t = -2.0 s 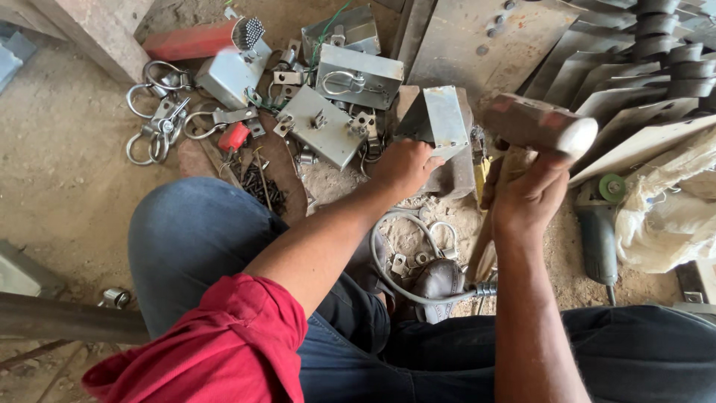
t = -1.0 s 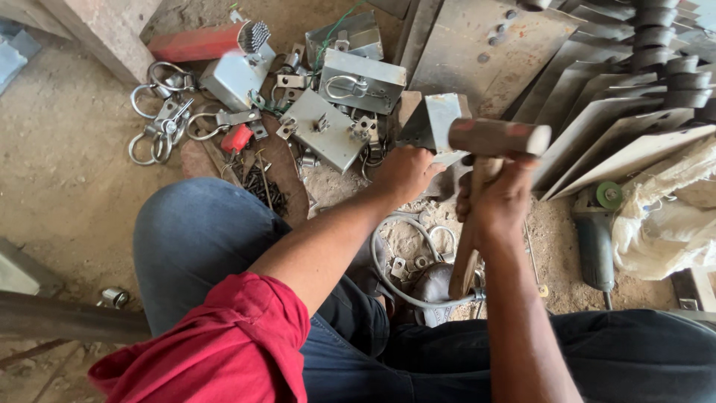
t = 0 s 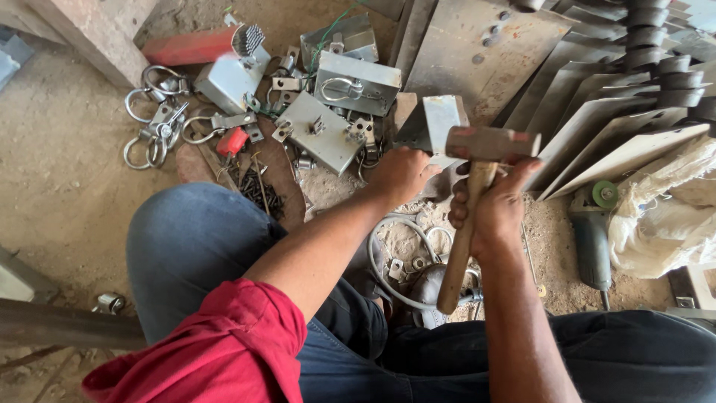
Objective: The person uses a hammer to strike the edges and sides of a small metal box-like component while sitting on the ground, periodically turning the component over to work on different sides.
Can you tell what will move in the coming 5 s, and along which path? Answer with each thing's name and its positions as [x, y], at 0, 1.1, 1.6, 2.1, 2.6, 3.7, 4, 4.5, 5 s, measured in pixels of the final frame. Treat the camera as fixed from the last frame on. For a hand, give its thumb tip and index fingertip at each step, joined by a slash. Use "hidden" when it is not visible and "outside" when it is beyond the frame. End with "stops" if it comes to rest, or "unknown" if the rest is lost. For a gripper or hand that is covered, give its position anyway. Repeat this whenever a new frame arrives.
wooden-handled hammer: [478, 193] [454, 177] [471, 173] [459, 180] [490, 193] [493, 191] [473, 203] [492, 190] [503, 187]
open galvanized metal box: [433, 127] [429, 124] [436, 119] [431, 121] [417, 137] [410, 160] [406, 165] [413, 162] [426, 164]
left hand: [441, 169]/[425, 172] [437, 166]/[423, 167] [444, 166]/[432, 166] [435, 165]/[429, 159] [428, 148]/[414, 123] [428, 128]/[415, 137] [425, 130]/[411, 139] [434, 125]/[421, 137] [446, 132]/[422, 143]
right hand: [536, 163]/[466, 174] [435, 171]/[462, 182] [450, 165]/[464, 174] [442, 172]/[459, 185] [500, 162]/[477, 182] [520, 182]/[480, 185] [500, 181]/[469, 183] [525, 176]/[488, 172] [527, 174]/[491, 180]

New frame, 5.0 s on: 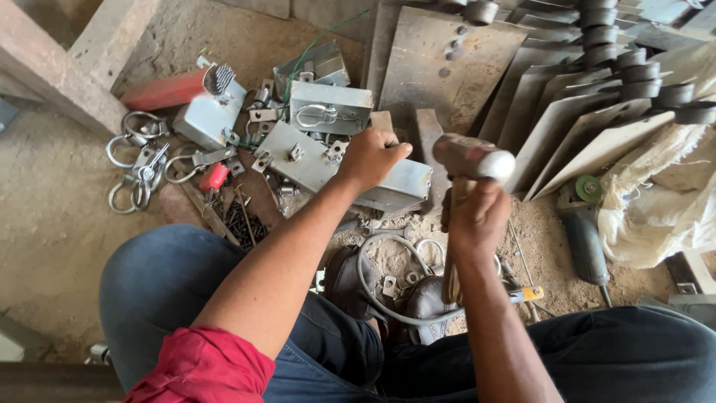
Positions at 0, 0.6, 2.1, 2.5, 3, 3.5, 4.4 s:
wooden-handled hammer: [464, 196] [452, 202] [450, 236] [417, 251] [407, 263] [402, 272] [405, 300]
open galvanized metal box: [394, 182] [391, 187] [383, 185] [388, 181] [593, 191] [549, 183] [522, 188]
left hand: [407, 149]/[387, 162] [406, 157]/[389, 165] [404, 163]/[387, 166] [404, 164]/[398, 160] [603, 218]/[576, 169] [577, 220]/[555, 164] [553, 199]/[541, 170]
right hand: [480, 182]/[454, 189] [473, 173]/[445, 190] [495, 197]/[444, 205] [459, 212]/[422, 222] [443, 220]/[401, 234] [428, 219]/[395, 238] [436, 224]/[441, 221]

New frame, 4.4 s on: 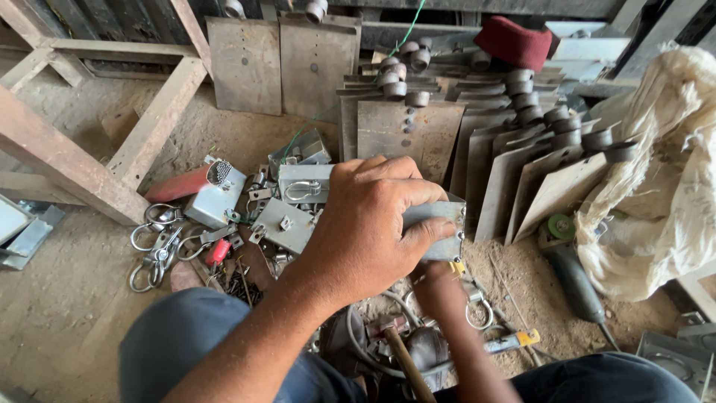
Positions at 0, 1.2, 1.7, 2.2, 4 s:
open galvanized metal box: [427, 227] [356, 217] [376, 216] [416, 218] [380, 213]
left hand: [450, 233]/[439, 212] [364, 213]/[362, 210] [382, 244]/[384, 235] [361, 227]/[360, 214] [342, 213]/[337, 203]
right hand: [416, 271]/[422, 268] [389, 273]/[388, 240] [446, 219]/[401, 241] [424, 244]/[431, 224] [393, 253]/[388, 240]

